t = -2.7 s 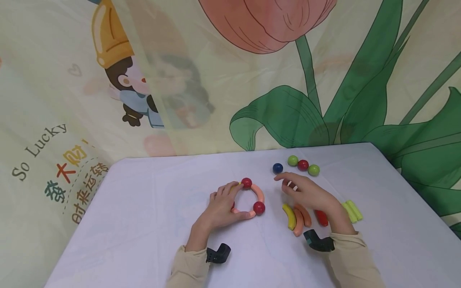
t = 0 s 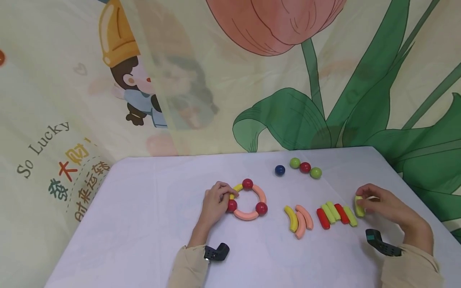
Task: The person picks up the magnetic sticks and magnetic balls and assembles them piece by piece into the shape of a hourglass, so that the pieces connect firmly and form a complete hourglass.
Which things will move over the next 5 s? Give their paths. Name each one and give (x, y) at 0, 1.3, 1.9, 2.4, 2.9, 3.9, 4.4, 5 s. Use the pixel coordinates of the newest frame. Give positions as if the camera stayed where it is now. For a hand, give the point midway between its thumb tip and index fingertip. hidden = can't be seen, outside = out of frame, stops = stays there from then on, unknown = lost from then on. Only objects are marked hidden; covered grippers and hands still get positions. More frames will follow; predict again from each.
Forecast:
light green straight magnetic stick: (359, 206) (326, 178) (293, 176) (269, 176) (258, 176) (262, 196) (264, 200) (256, 192)
right hand: (355, 200) (323, 174) (291, 174) (267, 174) (255, 174) (257, 194) (261, 200) (313, 185)

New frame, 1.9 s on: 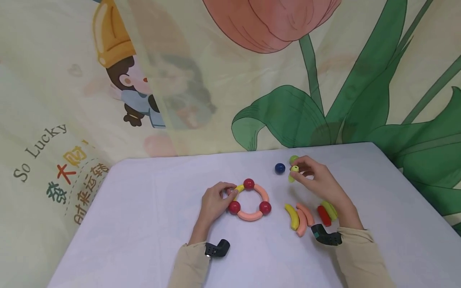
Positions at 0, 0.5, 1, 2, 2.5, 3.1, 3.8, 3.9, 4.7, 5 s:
ring of curved magnetic sticks and red balls: (249, 201) (249, 201) (249, 201) (249, 201) (248, 202) (239, 202) (243, 198) (244, 198) (242, 198) (245, 201)
light green straight magnetic stick: (293, 174) (269, 174) (258, 174) (262, 195) (265, 199) (257, 191) (256, 182) (257, 182) (251, 178) (252, 179)
right hand: (291, 172) (267, 173) (255, 173) (257, 193) (261, 198) (313, 183) (347, 201) (346, 203) (343, 207) (345, 204)

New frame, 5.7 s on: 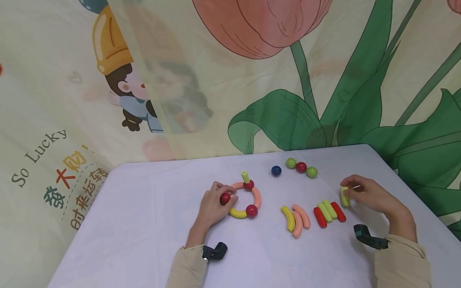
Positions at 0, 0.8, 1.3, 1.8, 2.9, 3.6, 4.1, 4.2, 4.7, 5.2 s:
light green straight magnetic stick: (345, 197) (329, 186) (316, 182) (302, 182) (266, 191) (261, 196) stops
left hand: (235, 196) (235, 197) (234, 197) (234, 198) (230, 192) (227, 188) (231, 186) (232, 185) (242, 175) (244, 176)
right hand: (340, 190) (328, 179) (315, 177) (301, 177) (265, 189) (260, 194) (270, 188) (280, 185) (327, 194) (330, 198)

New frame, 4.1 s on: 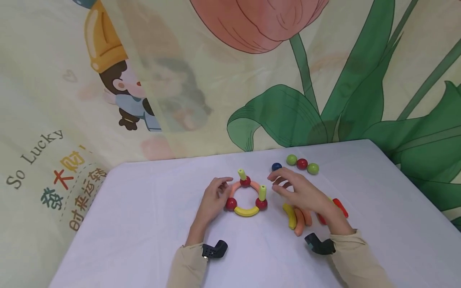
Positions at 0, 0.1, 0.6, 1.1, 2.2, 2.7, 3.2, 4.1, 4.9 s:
light green straight magnetic stick: (242, 174) (242, 174) (242, 174) (243, 173) (239, 175) (238, 176) (232, 178) (224, 184) (229, 191)
light green straight magnetic stick: (262, 193) (262, 193) (262, 193) (262, 193) (261, 192) (261, 192) (259, 188) (252, 174) (250, 174)
red straight magnetic stick: (341, 208) (341, 208) (341, 208) (341, 208) (341, 209) (341, 209) (345, 209) (341, 193) (331, 191)
left hand: (231, 185) (232, 183) (242, 173) (244, 174) (235, 185) (240, 184) (236, 185) (231, 190) (236, 198)
right hand: (271, 185) (281, 182) (329, 191) (332, 195) (334, 201) (335, 204) (338, 203) (333, 189) (327, 188)

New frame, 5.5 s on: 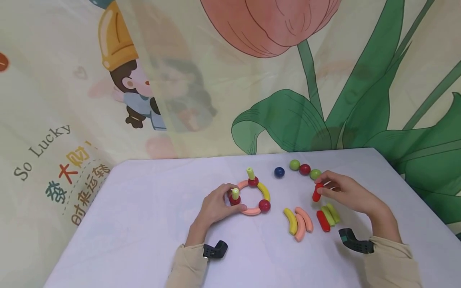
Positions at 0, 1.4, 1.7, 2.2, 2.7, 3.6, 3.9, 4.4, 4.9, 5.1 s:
red straight magnetic stick: (318, 192) (277, 192) (274, 194) stops
right hand: (315, 189) (277, 191) (273, 193) (270, 194) (275, 187) (276, 168) (273, 169) (274, 173) stops

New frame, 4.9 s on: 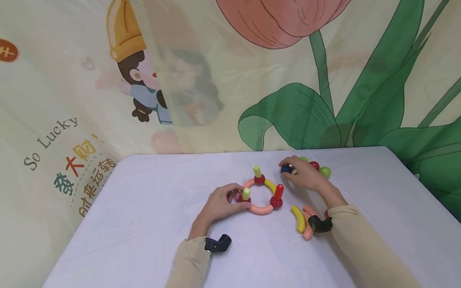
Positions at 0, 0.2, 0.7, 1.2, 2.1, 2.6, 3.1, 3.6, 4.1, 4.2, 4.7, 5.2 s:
red straight magnetic stick: (279, 192) (279, 192) (279, 192) (279, 192) (279, 192) (279, 192) (277, 192) (274, 193) (269, 194) (268, 194) (266, 198) (266, 199)
blue magnetic ball: (286, 170) (286, 169) (287, 170) (287, 170) (283, 180) (282, 181) (278, 180) (272, 181) (265, 182) (262, 183) stops
right hand: (281, 171) (281, 170) (281, 170) (283, 171) (278, 180) (278, 189) (276, 193) (273, 195) (267, 196) (265, 196) (266, 193) (265, 173)

